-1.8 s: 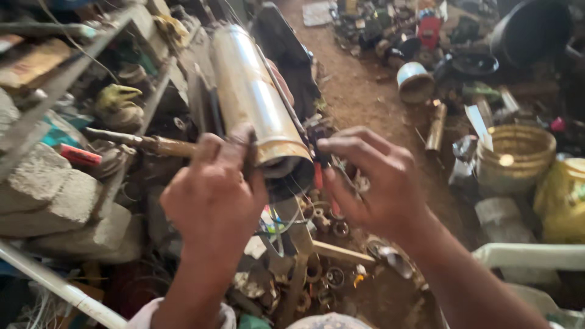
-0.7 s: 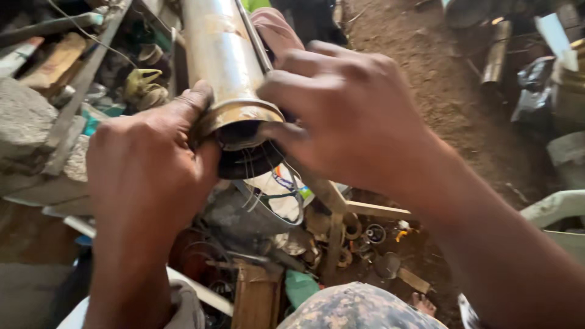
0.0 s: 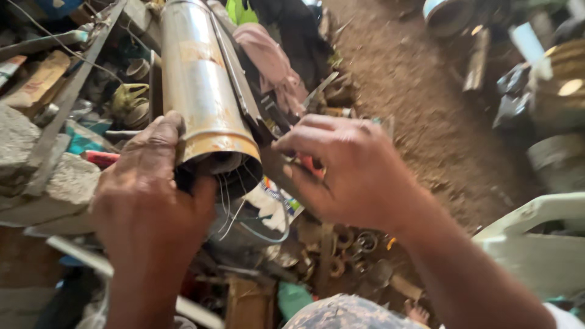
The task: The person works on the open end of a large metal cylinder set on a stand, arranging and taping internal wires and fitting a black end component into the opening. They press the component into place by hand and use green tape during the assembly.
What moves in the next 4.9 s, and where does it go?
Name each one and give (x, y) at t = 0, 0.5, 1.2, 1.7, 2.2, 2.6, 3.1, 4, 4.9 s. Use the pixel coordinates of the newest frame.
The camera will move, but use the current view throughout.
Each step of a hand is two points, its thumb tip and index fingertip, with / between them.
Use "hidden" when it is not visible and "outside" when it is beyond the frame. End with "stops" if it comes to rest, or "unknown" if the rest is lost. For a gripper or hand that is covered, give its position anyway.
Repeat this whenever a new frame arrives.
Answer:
green tape strip: (245, 218) (235, 210) (223, 199) (210, 184) (220, 173) (227, 170) hidden hidden hidden
left hand: (204, 163)/(176, 114) (180, 223)/(160, 191) (211, 213)/(203, 199) (210, 195)/(192, 171) (202, 159)/(152, 146) (201, 165)/(170, 135) (209, 176)/(162, 133) (259, 192)/(241, 178) (270, 205)/(246, 187)
right hand: (292, 171)/(279, 150) (303, 174)/(290, 153) (273, 168)/(257, 147) (242, 203)/(209, 184) (242, 167)/(227, 156) (255, 160)/(253, 152) (281, 183)/(277, 157) (292, 182)/(275, 144) (287, 170)/(275, 147)

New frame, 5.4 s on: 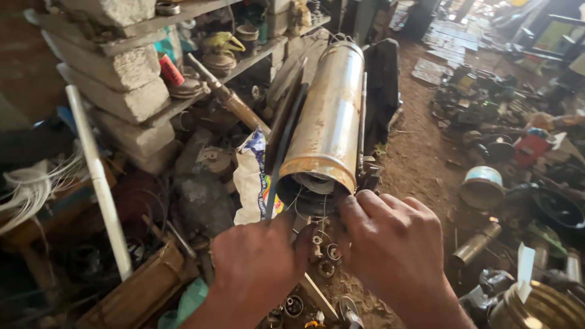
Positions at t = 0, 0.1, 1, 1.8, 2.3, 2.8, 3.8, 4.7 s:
left hand: (309, 232)/(290, 224) (309, 224)/(287, 227) (300, 210)/(295, 198) (288, 197)/(290, 187) (286, 188)/(287, 181) (287, 181)/(300, 127) (283, 182)/(306, 133) (324, 160)/(326, 138)
right hand: (335, 224)/(342, 201) (337, 232)/(344, 203) (340, 231)/(343, 194) (324, 224)/(324, 200) (310, 231)/(330, 220) (309, 232)/(323, 204) (304, 204)/(307, 199) (291, 236)/(299, 240)

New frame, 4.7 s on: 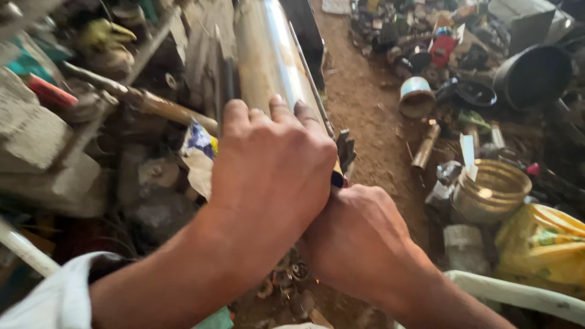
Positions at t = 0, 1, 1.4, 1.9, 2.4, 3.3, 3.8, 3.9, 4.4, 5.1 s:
green tape strip: hidden hidden (311, 215) (308, 194) (309, 184) hidden hidden hidden hidden hidden
left hand: (306, 141)/(297, 114) (269, 242)/(264, 211) (275, 234)/(288, 205) (296, 214)/(284, 195) (292, 202)/(284, 179) (299, 166)/(322, 134) (296, 170)/(320, 136) (295, 171)/(320, 136) (280, 173)/(306, 140) (265, 180)/(291, 140)
right hand: (299, 231)/(308, 230) (334, 224)/(340, 201) (333, 224)/(338, 189) (336, 189)/(336, 172) (330, 187)/(333, 178) (338, 190)/(332, 173) (311, 223)/(324, 183) (305, 228)/(327, 183) (273, 253)/(315, 183) (253, 242)/(266, 198)

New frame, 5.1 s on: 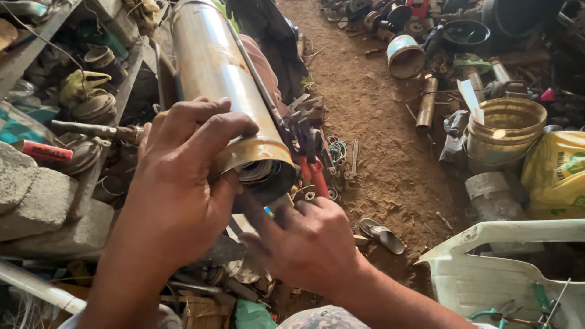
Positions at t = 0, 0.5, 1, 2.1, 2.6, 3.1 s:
left hand: (233, 173)/(244, 125) (236, 176)/(248, 126) (262, 155)/(274, 108) (260, 157)/(272, 106) (262, 156)/(260, 108) (267, 252)/(248, 217)
right hand: (245, 238)/(244, 191) (248, 225)/(248, 197) (312, 191)/(300, 180) (273, 172)/(280, 172) (263, 203)/(279, 181) (331, 230)/(319, 193)

